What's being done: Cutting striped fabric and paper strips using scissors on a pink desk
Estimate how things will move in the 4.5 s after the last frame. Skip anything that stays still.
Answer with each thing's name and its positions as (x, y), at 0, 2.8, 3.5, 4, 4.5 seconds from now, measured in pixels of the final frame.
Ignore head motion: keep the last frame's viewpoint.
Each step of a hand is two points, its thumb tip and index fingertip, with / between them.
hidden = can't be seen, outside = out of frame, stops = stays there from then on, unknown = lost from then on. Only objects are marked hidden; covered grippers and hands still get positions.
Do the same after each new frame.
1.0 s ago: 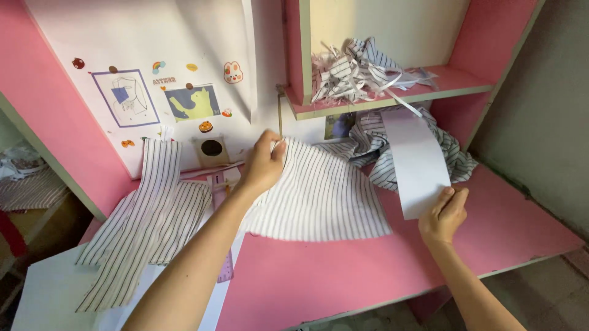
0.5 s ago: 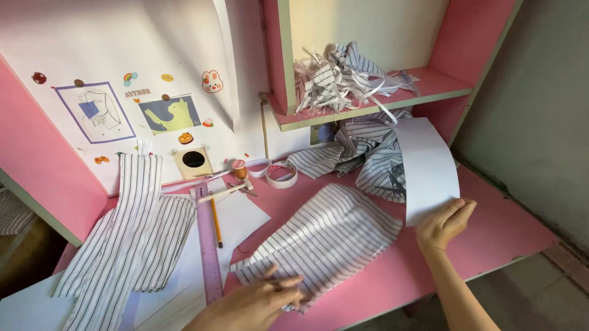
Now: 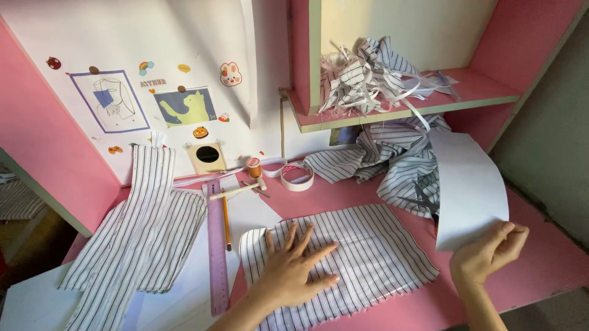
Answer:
striped fabric panel: (336, 264) (322, 229) stops
white paper sheet: (469, 188) (334, 296) stops
long white paper strip: (250, 60) (240, 31) (254, 42) (264, 79) (274, 116)
orange-handled scissors: hidden (474, 195) (466, 220) (384, 234) (335, 296)
left hand: (340, 278)/(337, 243) (258, 134)/(255, 132) (279, 164)/(275, 170) (290, 208)/(287, 207) (302, 241)/(297, 238)
right hand: (512, 228)/(499, 238) (421, 209)/(412, 191) (466, 234)/(470, 206) (386, 244)/(391, 216) (341, 314)/(317, 286)

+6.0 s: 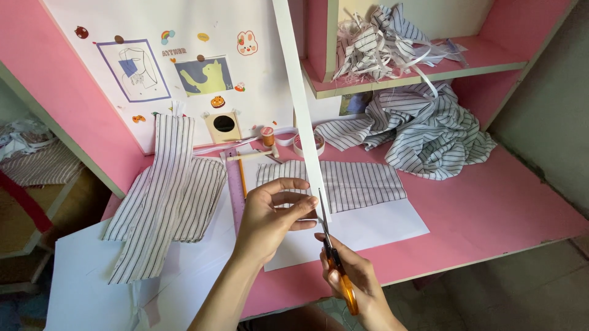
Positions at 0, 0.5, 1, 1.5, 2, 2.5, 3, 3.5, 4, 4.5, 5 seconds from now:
long white paper strip: (297, 92) (297, 92) (297, 94) (294, 96) (288, 103) (292, 97) (292, 90) (291, 88) (291, 81) (291, 77) (289, 69)
orange-handled scissors: (333, 256) (329, 257) (329, 254) (328, 267) (345, 276) (326, 249) (317, 233) (316, 232) (322, 237) (328, 236) (319, 194)
left hand: (315, 201)/(309, 189) (314, 201)/(309, 189) (312, 198)/(310, 193) (306, 193)/(305, 193) (298, 194)/(298, 194) (303, 198)/(304, 200) (305, 198)/(306, 201) (306, 197)/(307, 199) (308, 195)/(307, 199) (307, 196)/(308, 197) (309, 198)/(309, 201)
right hand: (328, 271)/(318, 237) (322, 276)/(316, 243) (322, 275)/(317, 244) (329, 283)/(307, 265) (352, 299)/(327, 277) (326, 265)/(309, 246) (311, 245)/(302, 234) (309, 245)/(303, 231) (319, 248)/(310, 241) (322, 247)/(314, 238) (310, 204)/(301, 200)

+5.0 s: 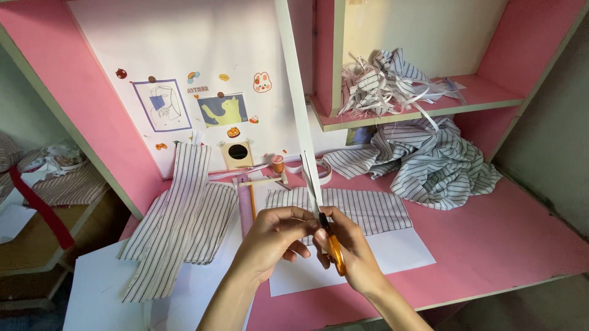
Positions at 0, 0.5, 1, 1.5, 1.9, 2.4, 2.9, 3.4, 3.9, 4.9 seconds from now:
long white paper strip: (300, 110) (299, 103) (297, 102) (296, 100) (296, 97) (295, 98) (297, 99) (298, 99) (293, 102) (294, 103)
orange-handled scissors: (324, 220) (319, 217) (319, 215) (319, 227) (316, 203) (314, 188) (312, 188) (313, 189) (310, 182) (304, 164)
left hand: (316, 224)/(316, 227) (312, 222)/(315, 224) (312, 216)/(313, 219) (313, 219)/(311, 222) (312, 220)/(314, 224) (315, 221)/(317, 224) (315, 220)/(315, 224) (309, 220)/(311, 221) stops
right hand: (317, 229)/(308, 225) (312, 227)/(305, 224) (310, 228)/(305, 219) (314, 236)/(307, 235) (310, 212)/(302, 208) (306, 198)/(297, 191) (305, 201)/(299, 195) (305, 199)/(301, 198) (303, 194)/(296, 190) (294, 177)/(298, 159)

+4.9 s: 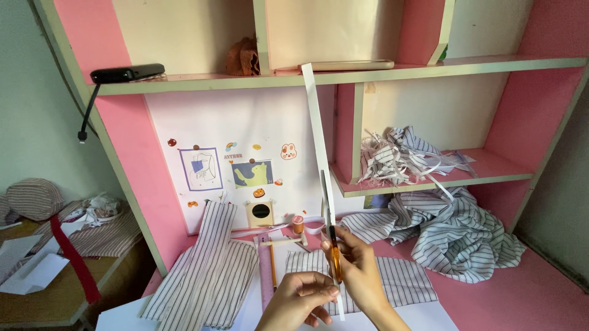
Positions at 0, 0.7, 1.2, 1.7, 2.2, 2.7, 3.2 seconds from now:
orange-handled scissors: (332, 234) (332, 231) (323, 203) (326, 205) (329, 202) (329, 196) (324, 175)
right hand: (324, 245)/(326, 228) (326, 238)/(323, 243) (316, 210)/(314, 217) (317, 212)/(312, 211) (325, 210)/(319, 216) (324, 202)/(316, 207) (317, 179)/(316, 179)

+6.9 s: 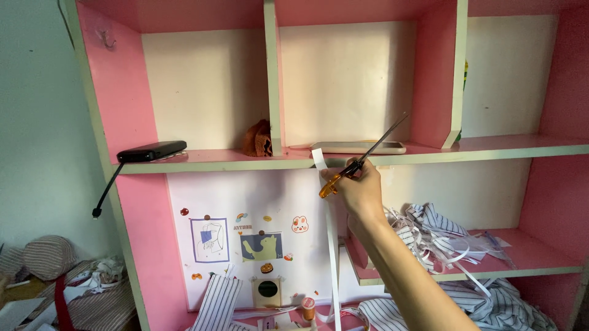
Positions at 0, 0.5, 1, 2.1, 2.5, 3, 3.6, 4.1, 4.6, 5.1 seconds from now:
long white paper strip: (333, 253) (333, 247) (355, 280) (349, 262) (372, 284) (384, 284) (380, 281) (380, 288) (384, 285) (384, 280)
orange-handled scissors: (357, 164) (381, 166) (398, 197) (378, 183) (394, 200) (404, 206) (401, 203) (425, 283) (406, 320) (394, 287)
right hand: (316, 173)/(338, 173) (332, 164)/(356, 170) (359, 208)/(382, 207) (350, 171)/(367, 194) (364, 192)/(380, 210) (369, 203)/(394, 220) (367, 199)/(394, 219) (405, 293)/(400, 289) (390, 325)/outside (374, 285)/(374, 300)

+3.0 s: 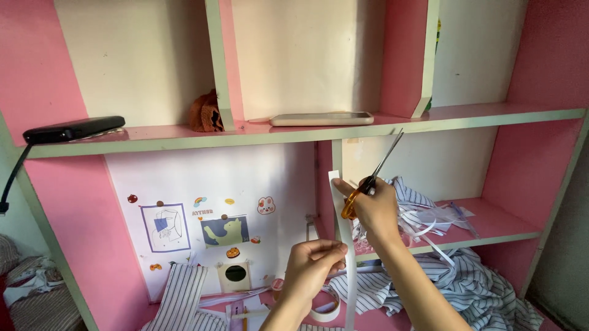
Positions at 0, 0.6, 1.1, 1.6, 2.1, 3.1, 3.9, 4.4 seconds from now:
orange-handled scissors: (370, 181) (367, 177) (391, 259) (372, 296) (360, 265) (360, 266) (360, 240) (355, 232)
right hand: (334, 180)/(360, 196) (332, 175)/(361, 195) (371, 271)/(366, 267) (356, 303)/(368, 321) (340, 265)/(340, 279) (341, 270)/(354, 286) (344, 238)/(354, 266) (339, 229)/(347, 257)

